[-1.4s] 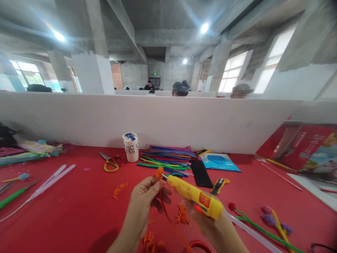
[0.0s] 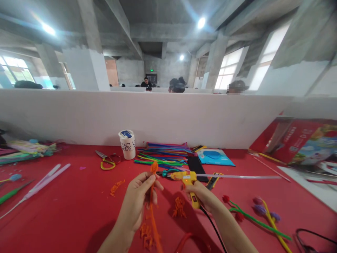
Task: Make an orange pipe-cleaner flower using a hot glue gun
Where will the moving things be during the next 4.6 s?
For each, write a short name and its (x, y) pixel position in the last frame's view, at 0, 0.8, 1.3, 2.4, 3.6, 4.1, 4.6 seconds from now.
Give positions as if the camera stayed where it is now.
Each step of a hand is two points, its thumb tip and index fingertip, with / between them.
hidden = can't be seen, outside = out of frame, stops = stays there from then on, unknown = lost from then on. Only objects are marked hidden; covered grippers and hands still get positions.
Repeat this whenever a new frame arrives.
orange pipe-cleaner flower with stem: (154, 170) (160, 172) (168, 179) (173, 183) (173, 183) (173, 182) (167, 178)
left hand: (156, 175)/(157, 179) (160, 177)/(162, 181) (169, 185)/(171, 190) (174, 188)/(176, 198) (174, 188)/(176, 196) (175, 190)/(176, 197) (168, 184)/(169, 190)

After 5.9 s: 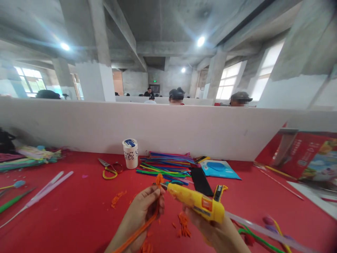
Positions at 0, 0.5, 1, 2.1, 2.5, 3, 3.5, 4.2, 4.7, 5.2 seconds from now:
yellow hot glue gun: (199, 202) (197, 202) (194, 201) (202, 191) (185, 199) (192, 211) stops
orange pipe-cleaner flower with stem: (159, 182) (160, 182) (160, 183) (149, 176) (161, 183) (165, 188) (166, 188) (178, 201) (177, 199) (177, 199)
left hand: (162, 190)/(162, 194) (163, 190)/(164, 195) (163, 192)/(164, 195) (153, 183)/(154, 186) (161, 190)/(163, 195) (166, 194)/(168, 200) (166, 195)/(169, 200) (178, 210)/(180, 217) (179, 208)/(179, 219) (178, 207)/(180, 220)
right hand: (186, 207)/(190, 214) (184, 207)/(183, 209) (183, 206)/(185, 213) (190, 196)/(192, 206) (186, 202)/(187, 205) (177, 222)/(170, 219) (177, 211)/(171, 214) (186, 202)/(184, 205) (185, 205)/(180, 199) (185, 204)/(180, 198)

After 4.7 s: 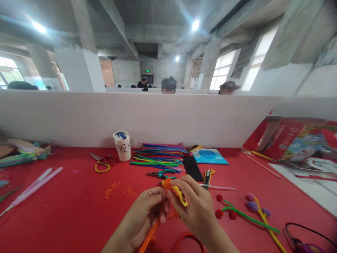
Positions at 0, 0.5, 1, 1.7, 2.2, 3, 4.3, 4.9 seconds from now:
yellow hot glue gun: (180, 195) (180, 195) (180, 195) (180, 195) (180, 195) (177, 189) (182, 186) (180, 186)
orange pipe-cleaner flower with stem: (167, 186) (167, 186) (166, 185) (166, 185) (158, 177) (152, 175) (151, 172) (150, 172)
left hand: (169, 193)/(169, 203) (168, 193)/(169, 204) (167, 192)/(169, 202) (168, 191)/(169, 203) (158, 182)/(160, 183) (155, 180)/(157, 184) (150, 181)/(151, 184) (150, 180)/(151, 184)
right hand: (174, 191)/(169, 185) (174, 190)/(169, 185) (173, 191)/(169, 185) (174, 189)/(169, 184) (160, 192)/(158, 196) (179, 193)/(183, 196) (176, 192)/(177, 198) (174, 192)/(180, 202)

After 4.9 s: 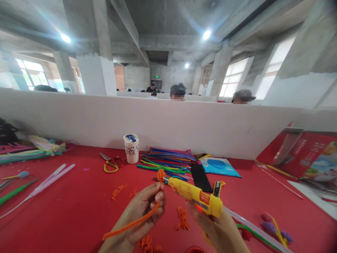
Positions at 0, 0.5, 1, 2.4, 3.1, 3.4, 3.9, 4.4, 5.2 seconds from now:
yellow hot glue gun: (197, 195) (198, 196) (203, 188) (189, 190) stops
orange pipe-cleaner flower with stem: (161, 177) (161, 178) (157, 174) (164, 181) (176, 195) stops
left hand: (160, 185)/(162, 190) (160, 186)/(162, 190) (159, 182)/(162, 187) (164, 187)/(167, 193) (178, 202)/(178, 212) (181, 204)/(181, 218) (178, 205)/(181, 218) stops
right hand: (186, 200)/(191, 212) (185, 202)/(189, 212) (191, 193)/(191, 203) (174, 207)/(173, 200) (184, 199)/(183, 204) (183, 200)/(182, 204) (184, 202)/(178, 196) stops

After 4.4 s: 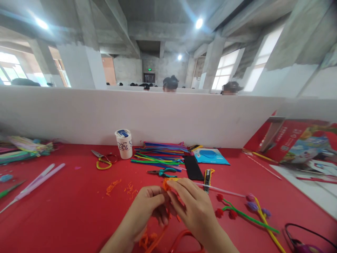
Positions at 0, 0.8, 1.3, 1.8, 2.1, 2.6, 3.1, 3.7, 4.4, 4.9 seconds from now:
orange pipe-cleaner flower with stem: (166, 186) (165, 185) (166, 185) (168, 185) (169, 187) (168, 187) (164, 190) (172, 169) (160, 178) (170, 186)
left hand: (170, 197)/(172, 208) (170, 196)/(172, 207) (170, 195)/(172, 206) (172, 194)/(175, 202) (173, 195)/(178, 202) (166, 195)/(171, 203) (161, 190)/(169, 190) (157, 182)/(160, 183) (163, 186)/(162, 189) (171, 196)/(168, 203)
right hand: (173, 193)/(167, 185) (174, 193)/(168, 186) (176, 193)/(170, 186) (177, 190)/(174, 194) (177, 190)/(174, 196) (178, 190)/(172, 192) (175, 185)/(180, 196) (176, 182)/(173, 186) (172, 188)/(172, 198) (176, 189)/(172, 184)

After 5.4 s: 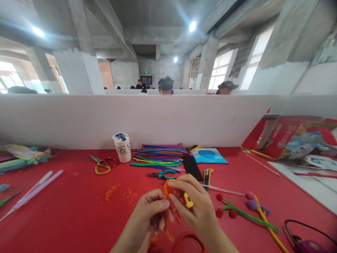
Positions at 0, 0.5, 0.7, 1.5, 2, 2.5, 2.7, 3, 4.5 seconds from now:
yellow hot glue gun: (187, 199) (187, 199) (187, 199) (181, 185) (192, 175) (183, 194) (182, 194) (181, 193) (189, 174)
orange pipe-cleaner flower with stem: (167, 189) (167, 188) (162, 184) (151, 175) (148, 174) (145, 173) (144, 173) stops
left hand: (168, 200)/(167, 207) (169, 199)/(166, 206) (165, 193)/(161, 199) (154, 183)/(153, 185) (152, 185)/(147, 187) (150, 182)/(145, 187) (150, 183)/(144, 187) (150, 182)/(145, 187) (147, 179)/(142, 186)
right hand: (173, 194)/(168, 188) (176, 196)/(170, 188) (174, 191)/(172, 195) (180, 184)/(181, 185) (183, 190)/(180, 193) (171, 200)/(171, 196) (171, 199)/(171, 197) (169, 199)/(171, 203) (179, 181)/(181, 192)

